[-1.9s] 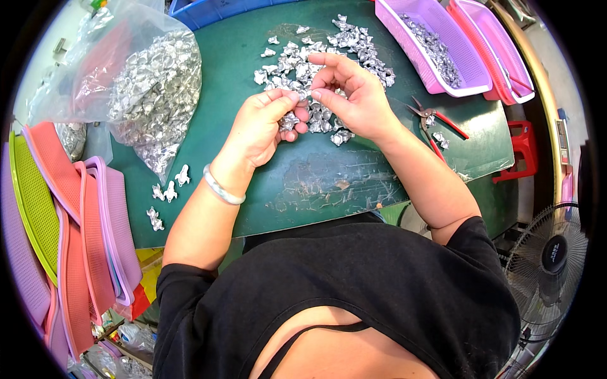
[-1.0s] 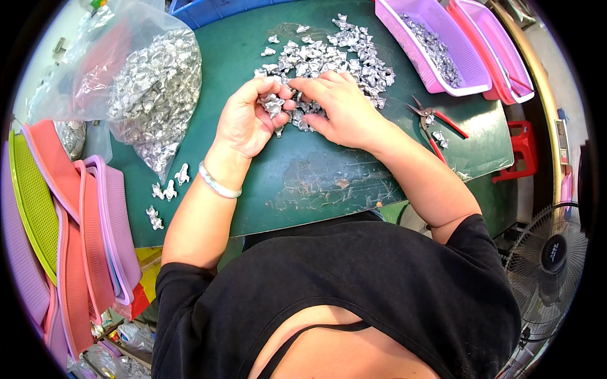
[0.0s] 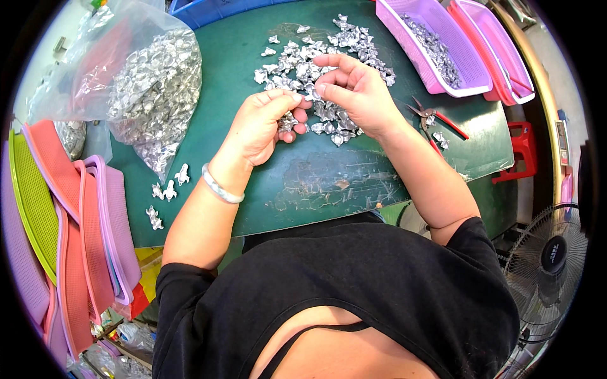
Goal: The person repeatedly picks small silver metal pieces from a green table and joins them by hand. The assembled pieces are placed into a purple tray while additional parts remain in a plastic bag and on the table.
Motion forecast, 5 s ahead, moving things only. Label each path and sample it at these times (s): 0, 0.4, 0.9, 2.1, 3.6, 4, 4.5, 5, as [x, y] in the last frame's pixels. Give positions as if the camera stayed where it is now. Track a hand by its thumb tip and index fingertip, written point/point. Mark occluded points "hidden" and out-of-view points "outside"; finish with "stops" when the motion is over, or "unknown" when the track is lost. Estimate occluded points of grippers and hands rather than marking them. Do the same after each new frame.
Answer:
handful of silver metal pieces: [287, 121] [289, 124] [285, 122] [283, 118] [285, 121] [281, 104] [276, 114] [285, 125]
left hand: [297, 96]/[306, 105] [301, 96]/[307, 106] [297, 94]/[301, 106] [292, 96]/[299, 97] [296, 97]/[301, 107] [271, 83]/[287, 86] [284, 92]/[289, 88] [301, 99]/[303, 101]
right hand: [320, 88]/[316, 65] [319, 87]/[314, 66] [318, 90]/[311, 70] [328, 101]/[314, 77] [324, 92]/[312, 64] [321, 109]/[305, 84] [316, 108]/[302, 87] [320, 91]/[312, 64]

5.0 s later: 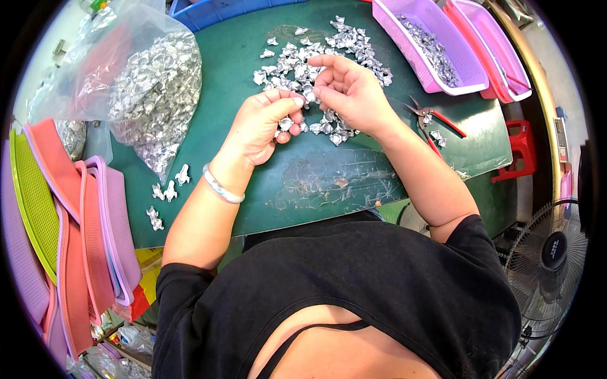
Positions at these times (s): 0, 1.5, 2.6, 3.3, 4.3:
handful of silver metal pieces: [284, 125] [283, 125] [281, 121] [266, 107] [281, 122]
left hand: [299, 100]/[302, 102] [294, 93]/[303, 104] [287, 93]/[296, 102] [264, 80]/[274, 86] [290, 94]/[298, 105]
right hand: [318, 92]/[310, 65] [312, 101]/[304, 66] [315, 101]/[305, 64] [311, 123]/[301, 102] [316, 100]/[308, 63]

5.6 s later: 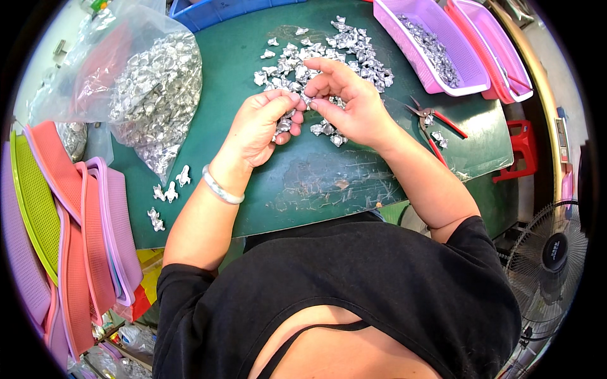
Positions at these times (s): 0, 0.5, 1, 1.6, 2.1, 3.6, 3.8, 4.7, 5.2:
handful of silver metal pieces: [284, 124] [283, 126] [265, 104] [270, 113] [254, 106] [269, 116] [272, 119] [283, 129] [283, 128]
small silver metal piece: [306, 99] [306, 101] [445, 19] hidden hidden hidden hidden hidden hidden
left hand: [295, 95]/[300, 104] [297, 99]/[301, 105] [262, 74]/[284, 80] [273, 83]/[286, 92] [255, 79]/[266, 82] [279, 89]/[285, 94] [284, 92]/[290, 100] [297, 104]/[304, 115] [296, 104]/[303, 113]
right hand: [316, 103]/[307, 65] [317, 103]/[307, 67] [449, 30]/[452, 12] [325, 127]/[304, 113] [316, 132]/[295, 113] [322, 133]/[300, 104] [322, 123]/[310, 81] [322, 113]/[315, 69] [323, 110]/[318, 68]

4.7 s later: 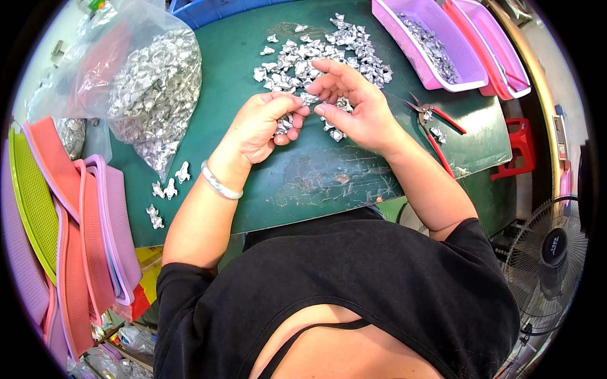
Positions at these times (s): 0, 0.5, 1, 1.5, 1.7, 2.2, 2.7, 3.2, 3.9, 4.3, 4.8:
handful of silver metal pieces: [284, 124] [283, 123] [283, 122] [268, 108] [269, 109] [273, 113] [282, 122] [281, 121] [275, 109] [279, 118] [286, 128]
small silver metal piece: hidden hidden hidden hidden hidden hidden hidden hidden hidden [292, 91] [313, 106]
left hand: [298, 99]/[304, 110] [297, 99]/[303, 109] [293, 100]/[304, 102] [269, 80]/[282, 88] [271, 79]/[282, 88] [281, 82]/[290, 93] [293, 99]/[302, 108] [291, 98]/[301, 106] [276, 83]/[294, 87] [293, 90]/[297, 101] [303, 101]/[307, 113]
right hand: [322, 109]/[315, 64] [323, 105]/[318, 64] [327, 105]/[317, 65] [319, 120]/[302, 91] [319, 112]/[302, 85] [318, 105]/[307, 70] [320, 104]/[312, 63] [321, 105]/[313, 64] [334, 106]/[312, 85] [327, 101]/[317, 69] [327, 98]/[316, 64]

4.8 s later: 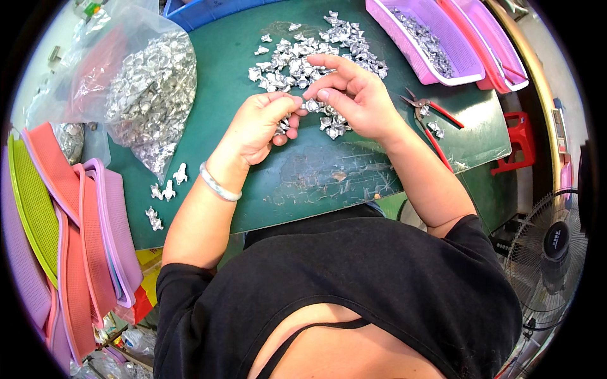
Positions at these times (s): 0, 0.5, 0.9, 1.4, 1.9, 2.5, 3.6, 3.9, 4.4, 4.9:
handful of silver metal pieces: [282, 127] [276, 123] [273, 113] [273, 116] [288, 130] [282, 126] [288, 120] hidden hidden hidden
small silver metal piece: [308, 104] [302, 99] [285, 92] hidden hidden hidden hidden hidden hidden hidden
left hand: [298, 99]/[303, 111] [289, 92]/[294, 107] [273, 84]/[287, 93] [279, 85]/[292, 93] [305, 105]/[308, 117] [296, 98]/[301, 112] [298, 93]/[302, 99] stops
right hand: [322, 95]/[310, 62] [320, 104]/[310, 59] [327, 107]/[308, 68] [330, 116]/[306, 94] [322, 105]/[310, 68] [323, 97]/[312, 64] [319, 105]/[310, 67] stops

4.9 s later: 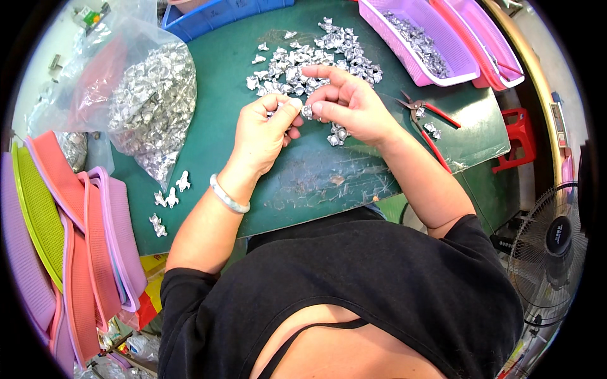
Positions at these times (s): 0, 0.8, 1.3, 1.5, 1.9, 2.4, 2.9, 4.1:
small silver metal piece: hidden hidden hidden [335, 138] [335, 140] [325, 160] [325, 160] [286, 127]
left hand: [298, 100]/[299, 109] outside [121, 12]/[110, 40] [108, 40]/[99, 55] [82, 44]/[78, 55] [307, 163]/[303, 159] [297, 144]/[302, 134] [279, 118]/[295, 131]
right hand: [317, 107]/[305, 75] [446, 54]/[448, 37] [403, 96]/[402, 74] [368, 129]/[360, 107] [341, 147]/[328, 123] [345, 149]/[333, 128] [336, 154]/[320, 133] [300, 122]/[293, 96]

